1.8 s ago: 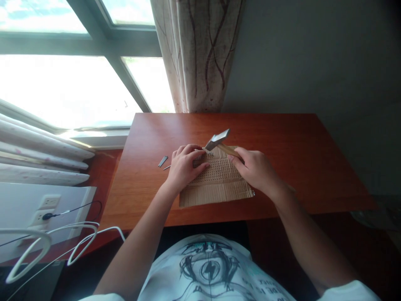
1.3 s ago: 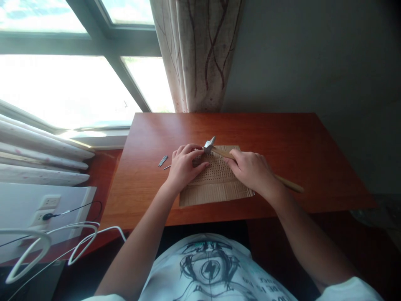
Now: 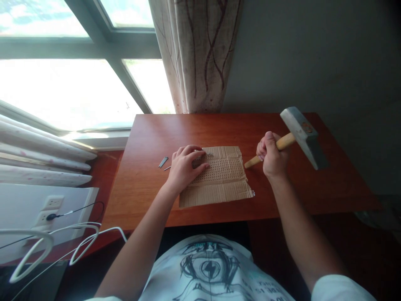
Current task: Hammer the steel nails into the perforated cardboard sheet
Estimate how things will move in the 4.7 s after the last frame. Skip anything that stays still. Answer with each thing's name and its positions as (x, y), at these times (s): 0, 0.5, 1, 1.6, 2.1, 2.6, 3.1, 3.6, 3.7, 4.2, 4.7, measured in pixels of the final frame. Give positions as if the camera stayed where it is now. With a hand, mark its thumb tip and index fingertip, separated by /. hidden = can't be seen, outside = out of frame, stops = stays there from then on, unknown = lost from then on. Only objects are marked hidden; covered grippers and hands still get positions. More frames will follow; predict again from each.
hammer with wooden handle: (286, 140) (290, 140) (283, 140) (289, 143) (289, 146) (288, 147) (289, 147) (289, 147) (289, 147) (276, 146) (228, 147)
steel nail: (167, 169) (167, 169) (167, 169) (173, 167) (202, 149) (209, 150) (208, 150) (207, 150) (207, 150) (207, 151) (205, 153)
left hand: (206, 164)/(206, 155) (198, 156)/(200, 148) (168, 165)/(169, 162) (170, 168)/(171, 169) (201, 155)/(197, 153) (204, 153)/(204, 153) stops
right hand: (270, 132)/(267, 151) (270, 133)/(271, 153) (265, 133)/(266, 154) (271, 135)/(269, 156) (271, 137)/(269, 157) (271, 138)/(268, 157) (271, 138)/(269, 158) (271, 138)/(269, 157) (271, 137)/(270, 157) (257, 138)/(259, 156) (226, 154)/(236, 160)

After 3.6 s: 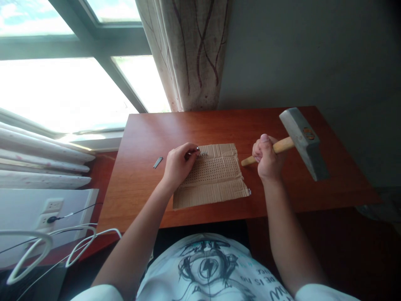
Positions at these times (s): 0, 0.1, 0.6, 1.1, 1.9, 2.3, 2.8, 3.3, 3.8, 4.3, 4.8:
hammer with wooden handle: (284, 145) (283, 145) (270, 144) (221, 147) (216, 146) (216, 148) (218, 148) (220, 148) (224, 151) (218, 151) (215, 153)
left hand: (197, 153)/(198, 153) (197, 152)/(198, 153) (197, 153)/(198, 153) (196, 154)/(199, 154) (196, 154)/(199, 155) (197, 154)/(199, 155) (197, 155)/(200, 155) (197, 156)/(200, 155) (200, 177)/(203, 165) stops
right hand: (265, 135)/(264, 155) (265, 135)/(264, 156) (250, 136)/(253, 155) (218, 154)/(229, 160) (217, 154)/(228, 162) (217, 154)/(227, 162) (218, 156)/(226, 162) (220, 157)/(231, 164) (225, 159)/(236, 167) (218, 158)/(229, 165) (216, 158)/(224, 165)

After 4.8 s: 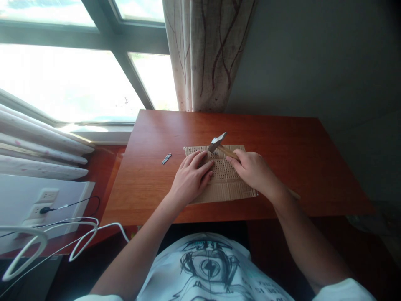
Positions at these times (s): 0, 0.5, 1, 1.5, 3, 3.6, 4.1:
hammer with wooden handle: (228, 152) (229, 152) (227, 154) hidden (289, 151) (281, 154) (280, 156)
steel nail: (165, 158) (165, 158) (165, 158) (165, 158) (168, 156) (168, 152) (209, 149)
left hand: (212, 173)/(214, 163) (211, 173)/(215, 163) (211, 173)/(215, 163) (211, 173)/(214, 164) (167, 156)/(165, 158) (168, 154)/(168, 152) (207, 153)/(207, 153)

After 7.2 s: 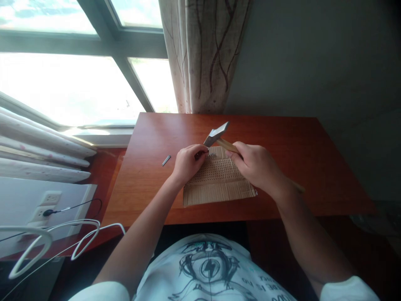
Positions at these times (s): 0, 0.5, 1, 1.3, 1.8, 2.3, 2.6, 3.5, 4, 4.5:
hammer with wooden handle: (228, 145) (227, 147) (229, 147) (227, 148) (227, 149) (233, 150) (231, 150) (224, 150) stops
left hand: (204, 155)/(207, 154) (204, 154)/(208, 154) (204, 155)/(208, 154) (204, 154)/(207, 154) (204, 155)/(207, 154) (203, 159)/(208, 153) (206, 169)/(211, 163) stops
right hand: (228, 153)/(234, 159) (228, 154)/(233, 159) (228, 154)/(234, 160) (228, 155)/(232, 159) (227, 155)/(230, 158) (233, 156)/(237, 162) (232, 156)/(234, 159) (225, 156)/(228, 159) (225, 156)/(228, 160) (223, 157)/(227, 162)

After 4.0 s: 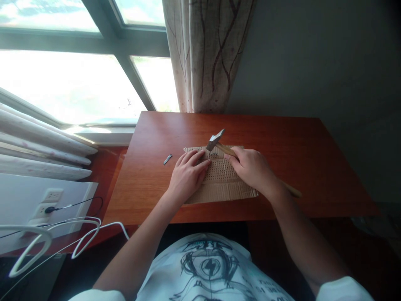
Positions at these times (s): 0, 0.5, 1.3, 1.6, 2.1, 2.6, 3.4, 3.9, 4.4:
hammer with wooden handle: (226, 150) (224, 152) (289, 143) (292, 154) (292, 159) (283, 161) (290, 161) (293, 162) (295, 162)
steel nail: (167, 159) (167, 159) (167, 159) (167, 159) (169, 156) (166, 154) (208, 150) stops
left hand: (207, 169)/(212, 163) (207, 169)/(212, 163) (207, 167)/(211, 162) (166, 156)/(166, 153) (167, 158)/(166, 160) (165, 156)/(166, 154) (207, 153)/(208, 152) stops
right hand: (227, 155)/(229, 160) (225, 157)/(229, 162) (274, 135)/(273, 153) (276, 143)/(276, 161) (275, 146)/(274, 163) (266, 148)/(268, 164) (272, 148)/(272, 165) (275, 148)/(274, 165) (276, 148)/(275, 166)

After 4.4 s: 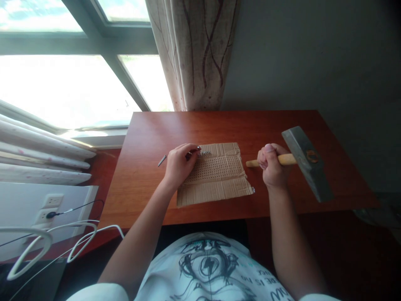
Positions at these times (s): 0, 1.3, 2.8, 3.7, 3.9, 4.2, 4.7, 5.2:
hammer with wooden handle: (288, 159) (286, 160) (277, 158) (215, 143) (214, 144) (215, 145) (216, 146) (220, 147)
right hand: (267, 145)/(268, 163) (266, 146)/(267, 164) (256, 145)/(260, 162) (216, 150)/(223, 156) (215, 151)/(223, 158) (217, 151)/(224, 157) (217, 152)/(222, 157) (221, 153)/(225, 158)

